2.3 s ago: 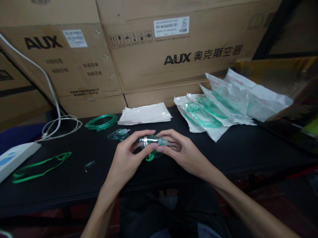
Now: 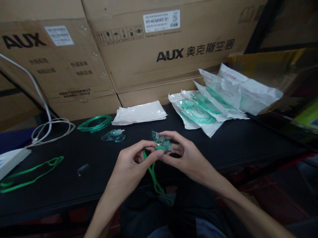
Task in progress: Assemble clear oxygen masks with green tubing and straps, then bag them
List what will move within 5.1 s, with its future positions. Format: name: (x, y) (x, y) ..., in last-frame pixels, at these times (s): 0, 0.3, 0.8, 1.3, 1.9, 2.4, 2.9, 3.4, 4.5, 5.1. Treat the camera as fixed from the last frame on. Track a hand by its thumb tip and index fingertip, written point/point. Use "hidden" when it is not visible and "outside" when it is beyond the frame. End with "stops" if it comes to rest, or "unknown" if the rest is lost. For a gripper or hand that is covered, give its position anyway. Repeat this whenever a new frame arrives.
clear oxygen mask: (162, 141) (164, 143) (175, 130) (166, 139) (175, 136) (174, 137) (170, 137) (156, 144) (159, 145) (160, 146)
green elastic strap: (156, 178) (151, 178) (141, 166) (153, 180) (161, 202) (31, 164) (50, 169) stops
left hand: (161, 150)/(159, 148) (159, 149)/(160, 153) (145, 148)/(145, 150) (160, 150)/(156, 159) (167, 176)/(170, 183) (15, 138)/(24, 145) (45, 155)/(40, 150) (149, 133)/(153, 146) (153, 142)/(155, 139) (155, 147)/(156, 141)
right hand: (158, 156)/(158, 135) (161, 153)/(156, 133) (176, 131)/(174, 120) (164, 149)/(161, 132) (173, 137)/(177, 130) (170, 138)/(174, 130) (166, 141)/(170, 130) (159, 159)/(157, 138) (160, 152)/(156, 138) (161, 151)/(156, 142)

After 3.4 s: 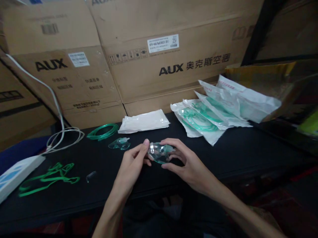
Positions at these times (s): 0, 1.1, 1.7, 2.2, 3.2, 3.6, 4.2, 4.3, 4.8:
clear oxygen mask: (160, 152) (163, 153) (164, 153) (166, 153) (170, 152) (170, 152) (166, 152) stops
left hand: (153, 142)/(158, 153) (157, 150)/(159, 147) (159, 155)/(160, 148) (161, 157)/(161, 148) (164, 154)/(164, 155) (166, 154)/(164, 155) (160, 151)/(162, 150) (160, 152)/(163, 151) (159, 154)/(161, 153)
right hand: (163, 166)/(161, 146) (164, 159)/(160, 146) (165, 158)/(160, 150) (166, 156)/(163, 146) (168, 151)/(168, 151) (168, 153)/(164, 143) (166, 158)/(158, 145) (167, 158)/(159, 144) (165, 160)/(158, 148)

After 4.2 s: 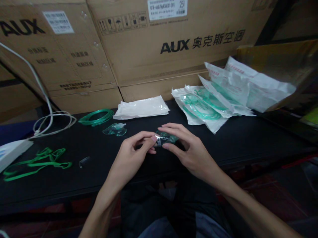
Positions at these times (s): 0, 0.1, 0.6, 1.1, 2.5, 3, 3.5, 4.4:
clear oxygen mask: (164, 139) (165, 139) (163, 141) (164, 143) (172, 142) (170, 144) (161, 145) (159, 148)
left hand: (158, 137)/(160, 137) (158, 138)/(161, 137) (156, 140)/(159, 140) (159, 146)/(157, 139) (167, 144)/(166, 145) (164, 149)/(165, 136) (154, 149)/(157, 134) (151, 151)/(157, 140)
right hand: (165, 144)/(156, 130) (165, 145)/(157, 130) (163, 147)/(156, 135) (163, 146)/(157, 138) (169, 137)/(162, 131) (166, 138)/(160, 135) (160, 155)/(157, 136) (158, 155)/(152, 144)

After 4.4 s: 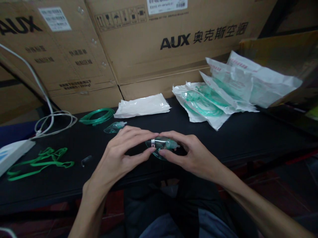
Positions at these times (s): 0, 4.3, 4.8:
left hand: (153, 148)/(159, 137) (126, 132)/(130, 132) (127, 132)/(131, 135)

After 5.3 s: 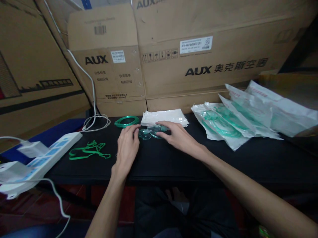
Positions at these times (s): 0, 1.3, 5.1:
clear oxygen mask: (156, 131) (147, 133) (147, 133)
left hand: (138, 130)/(142, 126) outside unknown
right hand: (157, 133)/(153, 125) outside (234, 153)/(230, 156)

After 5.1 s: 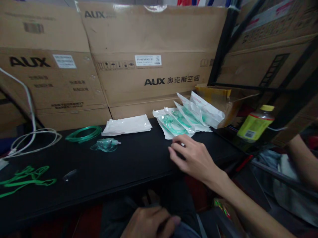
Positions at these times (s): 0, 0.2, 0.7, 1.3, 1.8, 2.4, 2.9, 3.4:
white and clear packaging bag: (172, 123) (172, 123) (173, 121) (152, 100) (136, 109) (133, 108) (140, 109) (143, 116)
coiled green tubing with mask: (173, 124) (173, 124) (174, 121) (154, 100) (138, 109) (136, 108) (143, 113) (148, 120)
right hand: (172, 150)/(172, 153) (191, 145)/(187, 143) (190, 132)/(189, 132) (175, 137)/(173, 138) (166, 133)/(164, 132) (151, 121)/(152, 118) (153, 120)/(153, 122) (159, 119)/(159, 118)

